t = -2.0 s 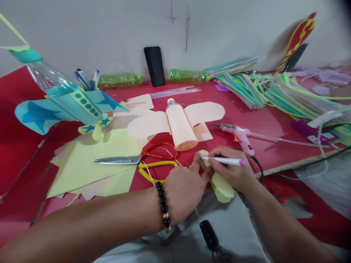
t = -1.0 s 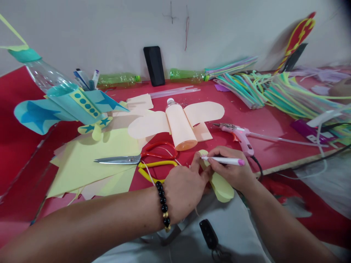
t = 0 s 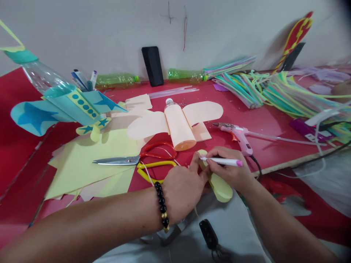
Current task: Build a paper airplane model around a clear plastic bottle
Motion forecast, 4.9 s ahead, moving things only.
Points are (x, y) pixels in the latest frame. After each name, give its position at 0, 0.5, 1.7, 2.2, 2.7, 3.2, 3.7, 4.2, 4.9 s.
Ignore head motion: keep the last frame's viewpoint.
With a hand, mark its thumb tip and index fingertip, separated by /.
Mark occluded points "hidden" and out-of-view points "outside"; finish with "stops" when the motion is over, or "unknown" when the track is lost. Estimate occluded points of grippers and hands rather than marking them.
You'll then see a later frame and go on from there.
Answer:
white marker with pink end: (222, 161) (226, 159) (229, 158) (228, 158) (229, 158) (228, 160) (226, 159) (226, 162) (228, 159)
right hand: (210, 160)/(208, 161) (214, 158)/(213, 161) (216, 158)/(216, 162) (215, 157)/(215, 161) (216, 157)/(215, 161) (215, 158)/(216, 162) (213, 158)/(212, 160) (212, 161)/(212, 165) (215, 158)/(214, 161)

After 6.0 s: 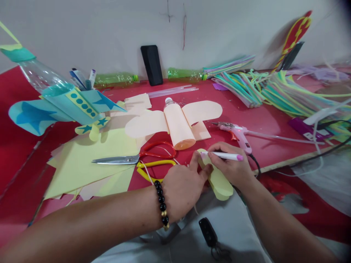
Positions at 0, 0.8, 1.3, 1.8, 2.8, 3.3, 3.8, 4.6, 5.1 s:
white marker with pink end: (223, 155) (229, 156) (229, 157) (231, 157) (237, 170) (261, 166) (233, 149) (199, 141) (199, 142)
yellow paper tail piece with stars: (214, 175) (215, 175) (215, 174) (215, 174) (212, 173) (227, 172) (197, 145) (178, 130) (177, 129)
left hand: (208, 186)/(209, 165) (209, 186)/(210, 165) (209, 185)/(210, 164) (209, 186)/(209, 165) (209, 189)/(210, 164) (187, 183)/(186, 185) (188, 159)/(179, 165) (166, 131)/(161, 129) (177, 149)/(184, 135)
right hand: (211, 153)/(210, 155) (215, 154)/(215, 157) (216, 156)/(216, 158) (216, 155)/(216, 160) (224, 175)/(221, 164) (234, 168)/(239, 151) (212, 145)/(222, 131) (192, 143)/(190, 129) (192, 142)/(193, 129)

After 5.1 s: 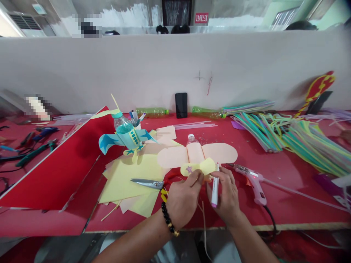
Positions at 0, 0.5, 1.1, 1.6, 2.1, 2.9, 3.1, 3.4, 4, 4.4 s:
white marker with pink end: (216, 186) (220, 188) (229, 200) (231, 198) (242, 196) (261, 214) (260, 214) (259, 212) (247, 202) (244, 202)
yellow paper tail piece with stars: (198, 168) (199, 168) (201, 170) (201, 170) (201, 170) (211, 208) (210, 207) (209, 203) stops
left hand: (196, 186)/(203, 175) (195, 188)/(203, 174) (202, 188)/(204, 173) (203, 189)/(203, 175) (202, 189)/(202, 175) (209, 251)/(218, 233) (204, 240)/(215, 221) (208, 233)/(215, 211) (213, 230)/(217, 207) (214, 229)/(217, 207)
right hand: (209, 183)/(212, 174) (212, 185)/(216, 175) (235, 202)/(224, 188) (239, 199)/(226, 186) (232, 192)/(231, 183) (248, 205)/(242, 202) (245, 208)/(241, 205) (243, 206)/(242, 207) (234, 199)/(234, 202) (232, 201)/(232, 203)

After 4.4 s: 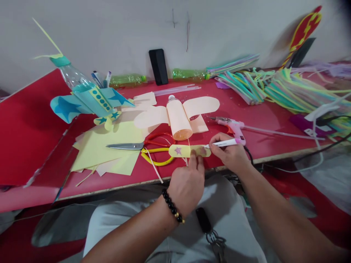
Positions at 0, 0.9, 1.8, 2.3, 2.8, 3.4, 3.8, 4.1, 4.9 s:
left hand: (196, 173)/(199, 156) (195, 174)/(199, 155) (197, 171)/(205, 153) (199, 167)/(204, 150) stops

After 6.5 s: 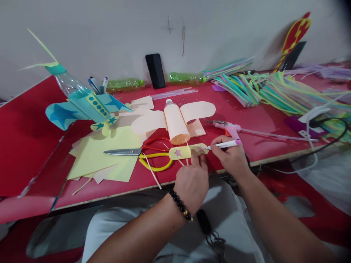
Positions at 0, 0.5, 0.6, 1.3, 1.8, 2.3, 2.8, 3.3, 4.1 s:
white marker with pink end: (224, 145) (222, 145) (223, 145) (223, 146) (222, 147) (223, 146) (225, 144) (218, 142) (218, 149)
left hand: (199, 170)/(201, 154) (199, 170)/(201, 153) (199, 170)/(201, 153) (198, 171)/(201, 154) (199, 170)/(201, 154) (199, 170)/(201, 154) (197, 172)/(202, 154) (185, 172)/(191, 165) (185, 152)/(183, 154)
right hand: (213, 146)/(213, 148) (212, 146)/(211, 149) (212, 145)/(212, 148) (211, 147)/(211, 150) (212, 148)/(213, 151) (212, 148)/(212, 151) (214, 143)/(212, 143) (217, 147)/(212, 132) (228, 140)/(228, 135)

